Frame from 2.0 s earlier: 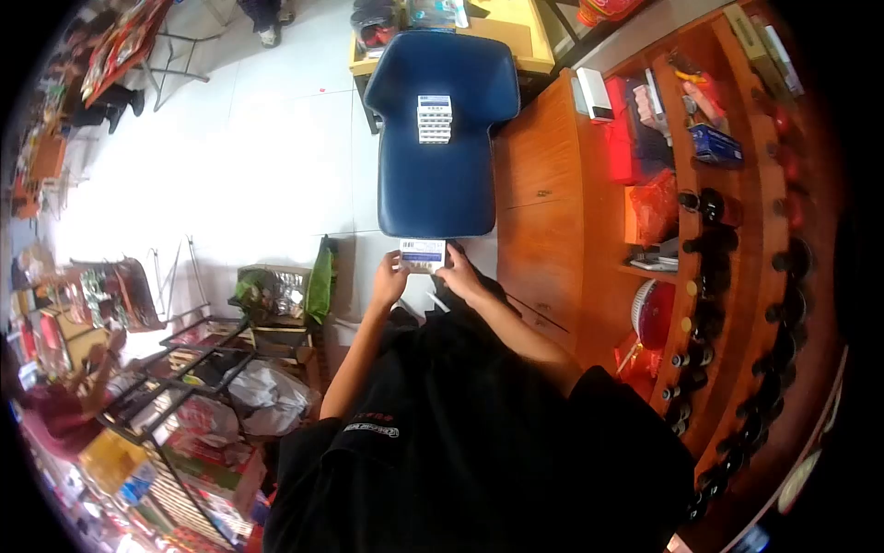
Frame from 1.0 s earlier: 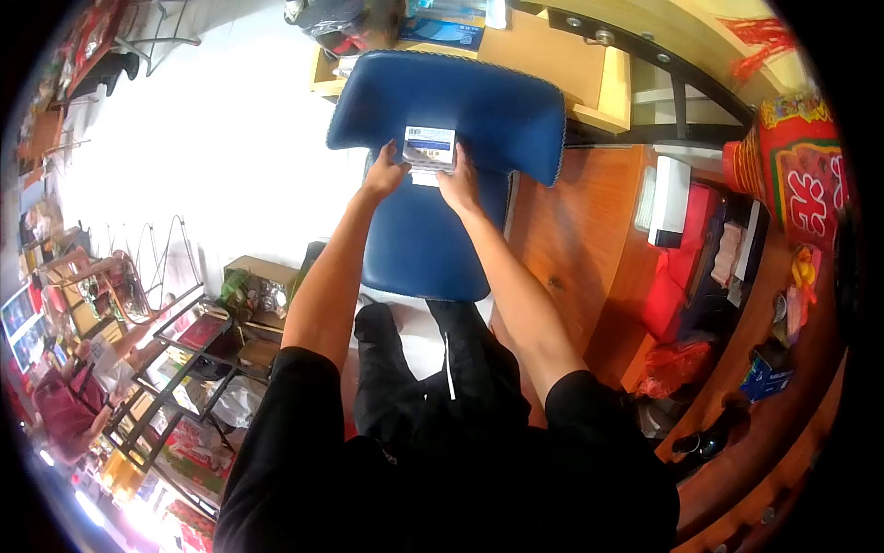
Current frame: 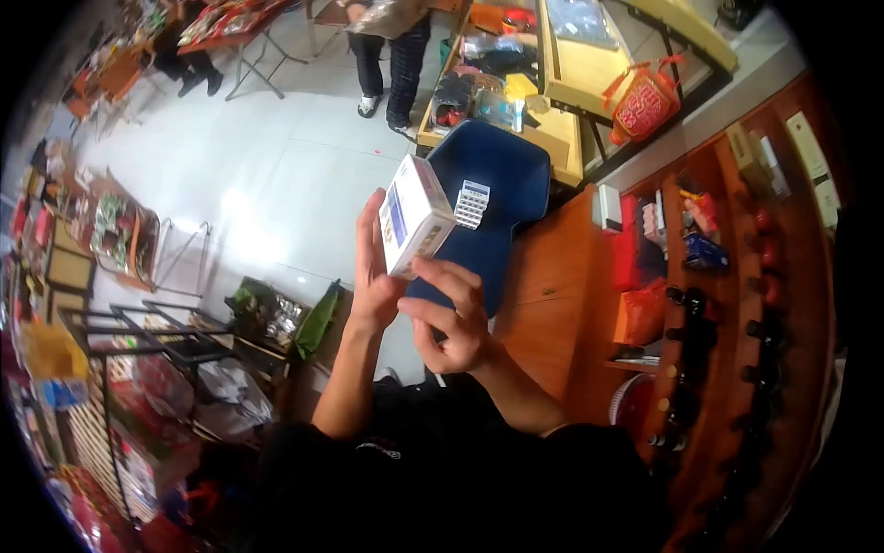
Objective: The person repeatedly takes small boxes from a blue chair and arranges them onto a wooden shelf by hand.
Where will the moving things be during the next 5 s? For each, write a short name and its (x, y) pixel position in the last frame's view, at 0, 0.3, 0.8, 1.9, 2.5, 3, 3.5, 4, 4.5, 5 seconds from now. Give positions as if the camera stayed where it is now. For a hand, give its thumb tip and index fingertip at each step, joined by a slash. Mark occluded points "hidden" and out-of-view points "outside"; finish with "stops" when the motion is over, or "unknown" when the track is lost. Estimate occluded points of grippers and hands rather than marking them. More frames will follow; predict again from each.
white and blue soap box: (414, 216) (298, 367) (291, 506) outside outside outside hidden hidden hidden hidden
left hand: (394, 269)/(380, 190) (273, 428)/(277, 292) (268, 540)/(230, 390) outside outside outside unknown
right hand: (424, 309)/(409, 295) (354, 451)/(308, 470) outside/(334, 489) outside outside outside unknown

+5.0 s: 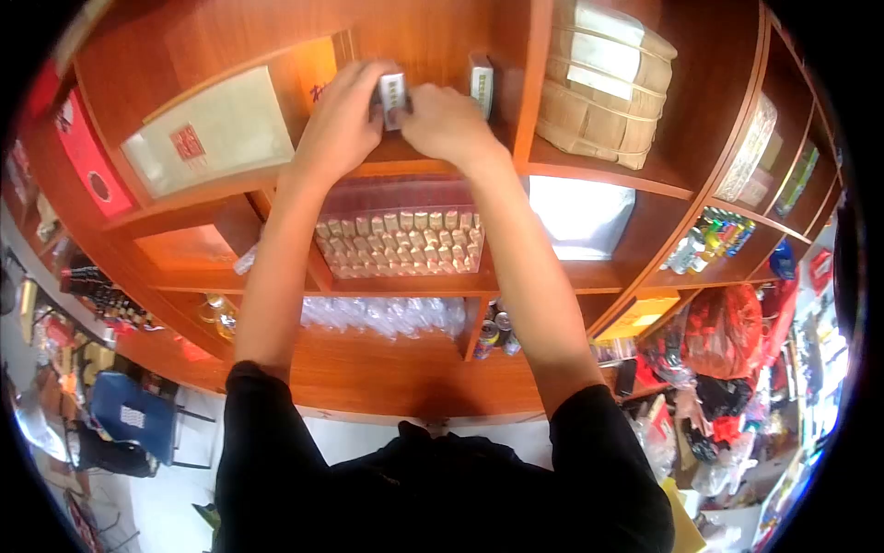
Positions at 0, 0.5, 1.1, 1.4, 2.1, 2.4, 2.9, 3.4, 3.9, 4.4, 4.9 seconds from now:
white and blue soap box: (394, 97) (371, 94) (382, 94) stops
white and blue soap box: (125, 414) (125, 414) (125, 414) (125, 414) (125, 414) (125, 414) (125, 414) (125, 414) (126, 416) (128, 423) (104, 443)
left hand: (377, 102)/(397, 76) (357, 112)/(363, 93) (323, 537)/(324, 531) (239, 536)/(236, 531) (196, 510)/(198, 508) (151, 487)/(154, 486) (170, 497)/(172, 495) (141, 471)/(145, 471) (131, 424)/(136, 424) (122, 422)/(125, 419) (96, 446)/(95, 444)
right hand: (407, 115)/(415, 111) (391, 123)/(394, 110) (440, 451)/(445, 452) (297, 453)/(298, 452) (223, 440)/(223, 441) (174, 431)/(174, 431) (195, 411)/(196, 412) (142, 412)/(142, 413) (122, 409)/(118, 409) (123, 419)/(119, 418) (99, 443)/(94, 437)

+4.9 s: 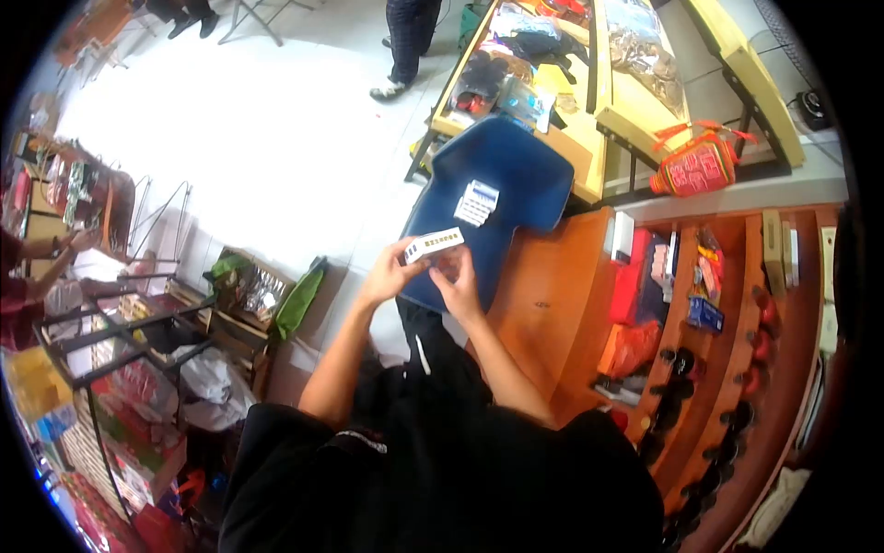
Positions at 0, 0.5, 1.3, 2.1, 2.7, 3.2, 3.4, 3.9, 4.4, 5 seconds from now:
white and blue soap box: (434, 246) (321, 349) (454, 433) (437, 542) outside outside hidden outside stops
left hand: (425, 268)/(431, 248) (290, 387)/(263, 341) (460, 472)/(447, 457) outside outside outside unknown
right hand: (433, 271)/(451, 240) (339, 395)/(341, 368) (458, 448)/(462, 434) outside/(444, 540) outside outside unknown

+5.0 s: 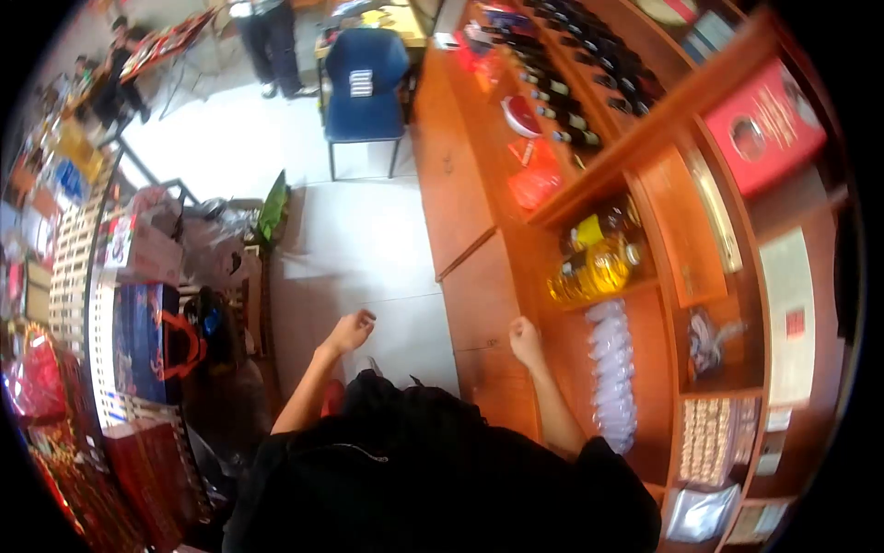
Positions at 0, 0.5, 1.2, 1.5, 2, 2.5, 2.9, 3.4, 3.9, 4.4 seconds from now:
white and blue soap box: (360, 76) (360, 76) (360, 76) (360, 76) (361, 78) (362, 79) (362, 81) (364, 81) (361, 93) (326, 86)
left hand: (372, 326)/(371, 319) (369, 313)/(367, 313) (352, 178)/(359, 179) (336, 137)/(342, 140) (327, 110)/(331, 113) (353, 81)/(355, 88) (360, 72)/(360, 77) (361, 82)/(365, 85) (366, 89)/(363, 95) (328, 78)/(326, 82)
right hand: (514, 330)/(514, 325) (451, 281)/(450, 280) (432, 173)/(430, 175) (419, 147)/(419, 152) (408, 128)/(408, 130) (382, 84)/(380, 82) (368, 78)/(364, 72) (361, 76)/(362, 69) (360, 90)/(362, 81) (325, 78)/(326, 72)

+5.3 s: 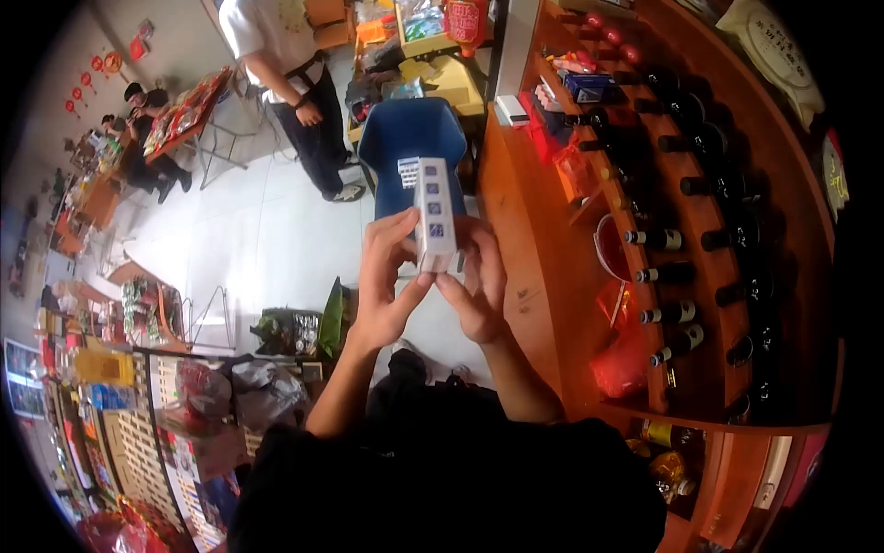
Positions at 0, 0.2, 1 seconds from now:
white and blue soap box: (437, 216) (439, 264) (281, 430)
left hand: (430, 276)/(418, 218) (437, 311)/(431, 265) (302, 413)/(314, 400)
right hand: (444, 280)/(457, 222) (450, 315)/(470, 258) (317, 415)/(323, 380)

